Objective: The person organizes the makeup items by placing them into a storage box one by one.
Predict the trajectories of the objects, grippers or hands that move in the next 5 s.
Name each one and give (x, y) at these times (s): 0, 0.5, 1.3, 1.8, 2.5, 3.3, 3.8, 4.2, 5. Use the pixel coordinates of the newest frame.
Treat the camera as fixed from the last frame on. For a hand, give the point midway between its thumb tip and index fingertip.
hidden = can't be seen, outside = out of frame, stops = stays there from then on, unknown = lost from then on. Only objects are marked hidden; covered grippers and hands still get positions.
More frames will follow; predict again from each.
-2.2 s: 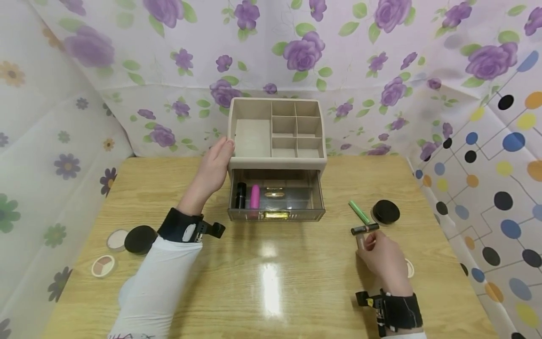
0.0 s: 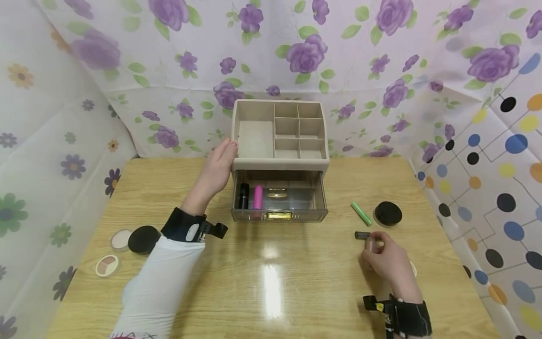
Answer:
beige lipstick tube: (370, 245) (372, 245) (380, 238) (379, 218) (322, 189) (279, 191) (276, 190) (272, 192) (268, 195)
right hand: (363, 242) (365, 242) (371, 232) (369, 210) (312, 182) (269, 187) (268, 190) (264, 188) (262, 185)

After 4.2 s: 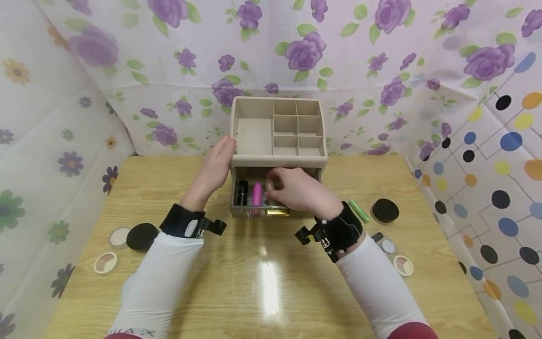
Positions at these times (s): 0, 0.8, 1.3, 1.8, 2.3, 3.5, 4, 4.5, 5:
right hand: (263, 186) (261, 183) (267, 179) (297, 174) (347, 176) (364, 241) (362, 240) stops

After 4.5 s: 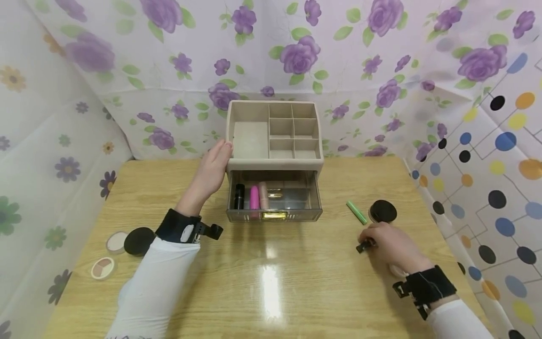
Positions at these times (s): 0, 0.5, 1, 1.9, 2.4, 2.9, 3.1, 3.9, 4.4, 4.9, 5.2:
slim black lipstick tube: (367, 245) (365, 244) (360, 241) (349, 219) (340, 208) (319, 187) (302, 186) (276, 189) (273, 191) stops
right hand: (361, 240) (357, 239) (353, 240) (338, 213) (330, 195) (311, 176) (293, 176) (267, 188) stops

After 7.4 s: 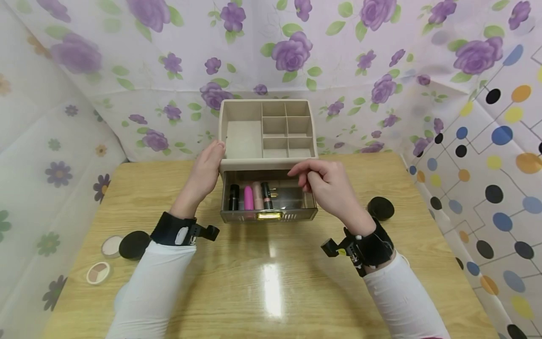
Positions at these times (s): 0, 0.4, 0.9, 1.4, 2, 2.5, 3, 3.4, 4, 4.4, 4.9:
green lip balm tube: hidden hidden hidden (353, 209) (351, 207) (349, 205) (344, 207) (345, 207) (344, 214) (343, 203) (339, 185)
right hand: (298, 173) (313, 174) (335, 192) (337, 202) (340, 201) (342, 201) (338, 205) (337, 206) (335, 208) (337, 194) (334, 174)

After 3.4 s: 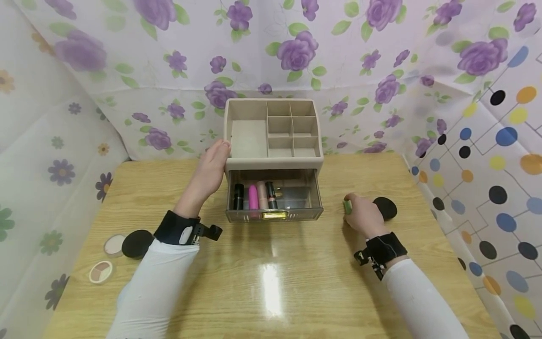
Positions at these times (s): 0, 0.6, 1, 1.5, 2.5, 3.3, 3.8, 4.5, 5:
green lip balm tube: (348, 207) (347, 214) (346, 203) (344, 185) (313, 184) (290, 185) (285, 189) (282, 190) (278, 192)
right hand: (340, 206) (337, 208) (340, 194) (339, 174) (304, 175) (281, 182) (276, 187) (275, 193) (270, 191)

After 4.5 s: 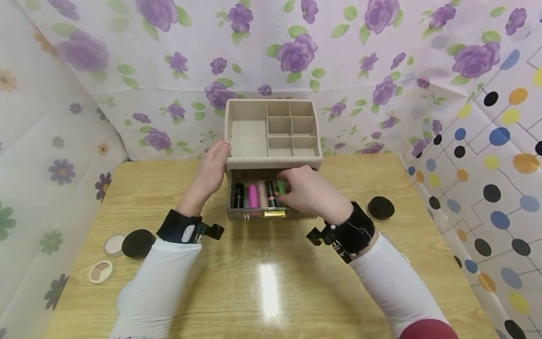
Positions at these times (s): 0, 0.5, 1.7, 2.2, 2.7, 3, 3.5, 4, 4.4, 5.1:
beige lipstick tube: (263, 194) (263, 194) (263, 194) (263, 194) (263, 194) (263, 194) (263, 194) (262, 179) hidden hidden
slim black lipstick tube: (271, 194) (271, 194) (271, 194) (271, 194) (271, 194) (271, 194) (271, 194) (270, 179) hidden hidden
green lip balm tube: (282, 189) (278, 191) (283, 194) (283, 194) (283, 194) (283, 194) (283, 194) (282, 178) (283, 173) hidden
clear drawer with gold handle: (274, 197) (274, 197) (274, 197) (274, 197) (274, 197) (275, 198) (275, 195) (274, 185) (273, 180) (273, 176)
left hand: (229, 140) (230, 141) (230, 142) (230, 141) (230, 147) (227, 151) (230, 149) (228, 150) stops
right hand: (275, 193) (270, 190) (317, 190) (303, 233) (267, 224) (264, 220) (263, 215) (262, 199) (262, 187) (263, 180)

